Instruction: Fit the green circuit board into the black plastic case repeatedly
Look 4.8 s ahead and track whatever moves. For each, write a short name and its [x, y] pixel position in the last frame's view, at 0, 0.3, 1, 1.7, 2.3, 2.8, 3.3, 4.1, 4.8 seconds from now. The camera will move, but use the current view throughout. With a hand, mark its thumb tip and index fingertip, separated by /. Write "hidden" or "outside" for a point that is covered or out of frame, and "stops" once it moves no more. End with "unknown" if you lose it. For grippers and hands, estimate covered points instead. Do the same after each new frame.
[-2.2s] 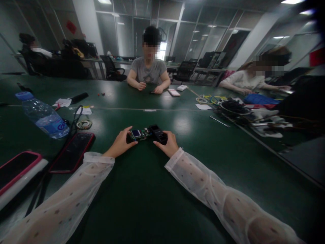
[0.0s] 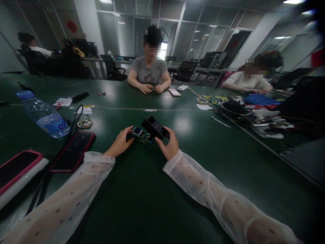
black plastic case: [155, 129] [146, 132] [144, 136] [143, 136] [154, 127] [162, 130] [160, 136] stops
right hand: [157, 138]/[163, 127] [151, 139]/[155, 127] [146, 144]/[151, 130] [147, 144]/[150, 133] [156, 136]/[163, 125] [164, 137]/[170, 127] [163, 141]/[165, 130] stops

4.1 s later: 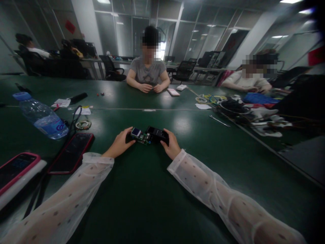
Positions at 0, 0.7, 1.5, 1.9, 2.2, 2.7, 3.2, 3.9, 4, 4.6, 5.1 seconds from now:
black plastic case: [158, 136] [158, 135] [158, 135] [158, 135] [158, 136] [158, 135] [162, 132] [150, 131] [145, 132] [143, 135] [143, 136]
right hand: [162, 141]/[163, 129] [162, 141]/[163, 129] [162, 141]/[163, 130] [162, 141]/[163, 129] [162, 141]/[163, 129] [161, 141]/[163, 130] [164, 138]/[169, 129] [154, 139]/[159, 127] [151, 139]/[154, 128] [148, 141]/[151, 130] [148, 141]/[153, 128]

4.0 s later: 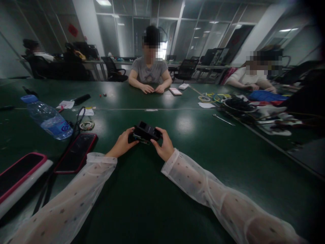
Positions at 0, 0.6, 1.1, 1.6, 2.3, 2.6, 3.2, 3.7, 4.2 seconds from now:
black plastic case: [148, 132] [145, 135] [146, 136] [145, 137] [145, 136] [153, 130] [161, 130] [157, 132] [157, 132]
right hand: [153, 139]/[157, 128] [151, 141]/[153, 130] [151, 141]/[156, 128] [150, 144]/[153, 131] [150, 143]/[152, 132] [155, 137]/[161, 128] [161, 135]/[168, 129] [154, 140]/[162, 129] [157, 139]/[162, 129]

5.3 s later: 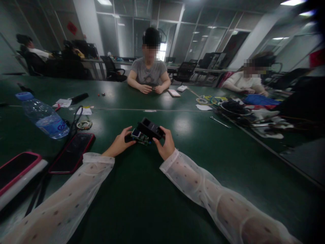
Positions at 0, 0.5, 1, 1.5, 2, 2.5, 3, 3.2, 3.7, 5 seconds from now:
black plastic case: [151, 130] [145, 134] [143, 136] [142, 138] [143, 137] [144, 138] [144, 137] [146, 134] [158, 129] [156, 133]
right hand: [155, 138]/[160, 127] [151, 142]/[152, 129] [149, 144]/[151, 130] [147, 147]/[149, 131] [147, 146]/[150, 133] [148, 145]/[149, 134] [148, 144]/[151, 133] [150, 141]/[153, 131] [160, 135]/[166, 127] [153, 140]/[160, 130]

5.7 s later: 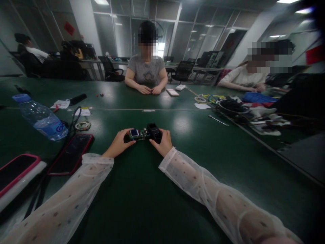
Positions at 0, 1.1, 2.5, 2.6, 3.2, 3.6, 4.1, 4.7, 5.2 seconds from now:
green circuit board with small screen: [139, 134] [140, 137] hidden hidden hidden hidden hidden hidden [139, 157]
black plastic case: [154, 133] [150, 130] [143, 136] [143, 136] [140, 140] [138, 151] [137, 157] [139, 157] [161, 142]
left hand: [134, 142]/[133, 130] [134, 141]/[132, 127] [135, 143]/[132, 127] [135, 143]/[132, 127] [135, 148]/[132, 132] [132, 161]/[130, 143] [130, 170]/[127, 151] [131, 168]/[128, 150] [130, 167]/[129, 150]
right hand: [151, 140]/[158, 129] [153, 136]/[157, 127] [147, 142]/[151, 130] [147, 143]/[151, 130] [146, 149]/[148, 136] [145, 162]/[148, 146] [145, 168]/[147, 151] [146, 166]/[150, 151] [159, 148]/[168, 139]

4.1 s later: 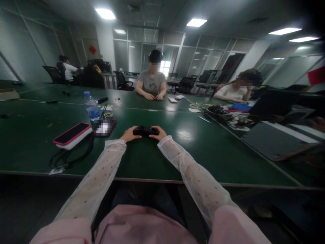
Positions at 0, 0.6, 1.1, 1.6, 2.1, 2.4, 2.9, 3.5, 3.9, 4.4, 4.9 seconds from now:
black plastic case: [146, 131] [147, 130] [161, 124] [157, 128] [156, 129] stops
right hand: [150, 137]/[152, 128] [151, 135]/[153, 128] [159, 127]/[165, 123] [157, 133]/[162, 126] [154, 136]/[159, 127] [153, 136]/[159, 127] [152, 137]/[158, 126] [153, 138]/[155, 127] [153, 138]/[155, 127] [153, 139]/[155, 128] [154, 135]/[156, 127]

